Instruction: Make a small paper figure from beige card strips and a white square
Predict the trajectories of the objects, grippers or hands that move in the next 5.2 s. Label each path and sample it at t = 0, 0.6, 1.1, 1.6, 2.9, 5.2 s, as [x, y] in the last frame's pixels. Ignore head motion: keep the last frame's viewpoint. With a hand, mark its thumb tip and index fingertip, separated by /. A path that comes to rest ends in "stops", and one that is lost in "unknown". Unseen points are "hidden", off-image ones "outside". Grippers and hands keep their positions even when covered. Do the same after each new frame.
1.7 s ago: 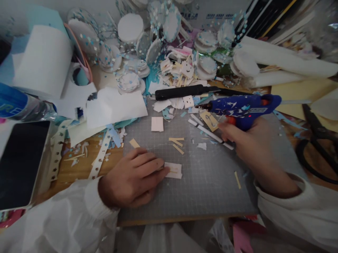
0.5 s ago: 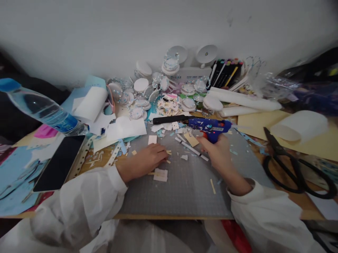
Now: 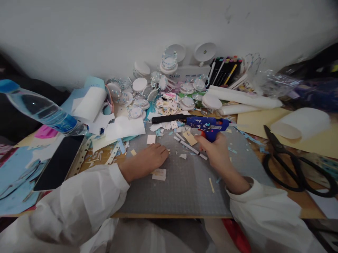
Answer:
blue hot glue gun: [209, 125] [209, 126] [194, 142] [190, 154] [188, 154] [248, 150]
beige card strip: [165, 156] [162, 150] [151, 153] [154, 162] [154, 163] [152, 158]
left hand: [163, 158]/[165, 159] [161, 155]/[165, 151] [151, 149]/[152, 150] [153, 154]/[157, 152] [153, 155]/[158, 154] [142, 157]/[146, 156]
right hand: [195, 136]/[201, 138] [195, 136]/[201, 140] [187, 149]/[192, 151] [182, 157]/[184, 154] [182, 157]/[183, 153] [206, 182]/[194, 174]

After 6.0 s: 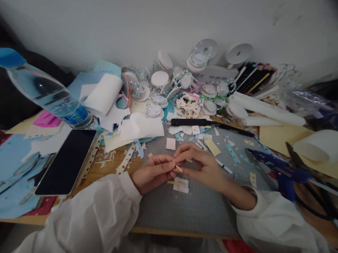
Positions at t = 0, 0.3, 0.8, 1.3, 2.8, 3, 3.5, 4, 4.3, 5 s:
white paper square with a beige strip attached: [181, 185] [181, 185] [181, 185] [181, 185] [186, 178] stops
beige card strip: [178, 168] [179, 162] [180, 161] [200, 158] [192, 180] [192, 180] [192, 181] [197, 180] stops
left hand: [176, 165]/[177, 165] [176, 163]/[178, 163] [179, 165]/[180, 165] [184, 193]/[185, 172] [182, 185]/[186, 167] [181, 185]/[186, 167] [183, 186]/[188, 169] [185, 185]/[186, 172] [184, 183]/[185, 180] [186, 188]/[191, 169]
right hand: [178, 169]/[176, 164] [179, 166]/[177, 162] [180, 167]/[179, 163] [200, 161]/[200, 160] [195, 182]/[200, 181] [194, 181]/[200, 181] [193, 179]/[193, 175] [191, 181]/[192, 181] [192, 183]/[193, 184] [190, 181]/[191, 183]

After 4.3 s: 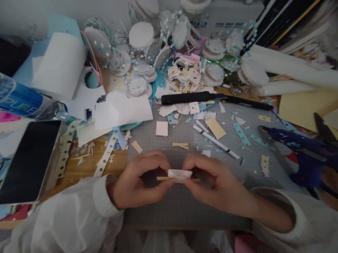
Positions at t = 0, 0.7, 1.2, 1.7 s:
white paper square with a beige strip attached: [180, 176] [178, 174] [174, 169] [173, 166]
beige card strip: [190, 180] [189, 177] [185, 167] [181, 161]
left hand: [174, 182]/[175, 178] [177, 187]/[182, 164] [174, 176]/[175, 161] [173, 174]/[171, 160]
right hand: [184, 180]/[186, 182] [181, 177]/[183, 179] [187, 149]/[182, 145] [191, 144]/[190, 147]

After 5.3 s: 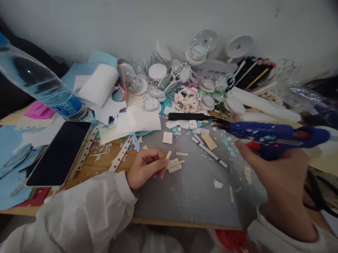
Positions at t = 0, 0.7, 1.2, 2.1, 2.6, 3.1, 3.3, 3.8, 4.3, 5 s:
blue hot glue gun: [275, 136] [223, 164] [222, 164] [236, 157] [250, 155] [267, 152] stops
beige card strip: [180, 162] [180, 162] [180, 162] [180, 162] [180, 162] [180, 162] [180, 163] [180, 163] [180, 164] [183, 152]
beige card strip: [168, 155] [171, 165] [171, 165] [172, 165] [173, 156] [172, 153] [176, 160] [187, 156] [191, 150] [183, 165]
left hand: [172, 160]/[164, 170] [173, 169]/[160, 175] [171, 169]/[160, 175] [173, 169]/[162, 177] [176, 160]/[174, 171] [173, 158]/[173, 170] [175, 165]/[173, 177] [176, 162]/[173, 171] [172, 167]/[173, 165] [178, 166]/[170, 156]
right hand: [236, 145]/[249, 148] [206, 165]/[210, 159] [206, 162]/[209, 158] [209, 156]/[218, 150] unknown

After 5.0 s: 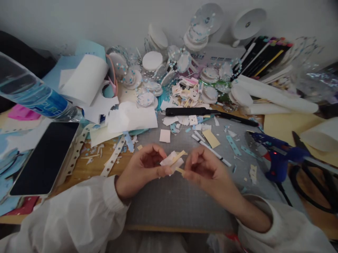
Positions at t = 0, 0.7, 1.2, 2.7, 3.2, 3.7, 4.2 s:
white paper square with a beige strip attached: [172, 162] [174, 168] [175, 170] [168, 161] [168, 160] [171, 161] [170, 164]
beige card strip: [180, 155] [181, 162] [183, 164] [173, 153] [173, 153] [175, 154] [174, 157]
beige card strip: [180, 170] [177, 177] [177, 179] [175, 172] [175, 171] [177, 170] hidden
beige card strip: [180, 153] [180, 153] [180, 153] [180, 153] [181, 155] [179, 161] [175, 171]
left hand: [174, 171]/[165, 159] [176, 186]/[163, 172] [177, 188]/[164, 176] [166, 162]/[162, 152] [167, 160]/[162, 152] [172, 163]/[167, 155] [174, 170]/[177, 168]
right hand: [183, 171]/[194, 165] [181, 178]/[196, 176] [178, 179]/[180, 176] [185, 154]/[184, 154] [186, 154]/[185, 156] [188, 156]/[183, 160] [183, 171]/[193, 172]

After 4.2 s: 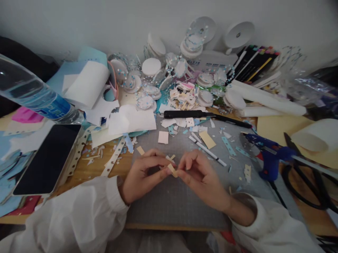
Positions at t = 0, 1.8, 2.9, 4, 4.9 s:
blue hot glue gun: [269, 151] [307, 146] [221, 163] [232, 160] [273, 167]
beige card strip: [173, 170] [158, 163] [168, 159] [167, 158] [165, 164]
left hand: [172, 169]/[175, 167] [167, 161]/[164, 160] [169, 169]/[170, 166] [169, 164]/[168, 161] [167, 164]/[169, 158]
right hand: [180, 170]/[189, 170] [262, 151]/[279, 149] [205, 165]/[212, 159] [214, 160]/[221, 155] [241, 209]/[239, 207]

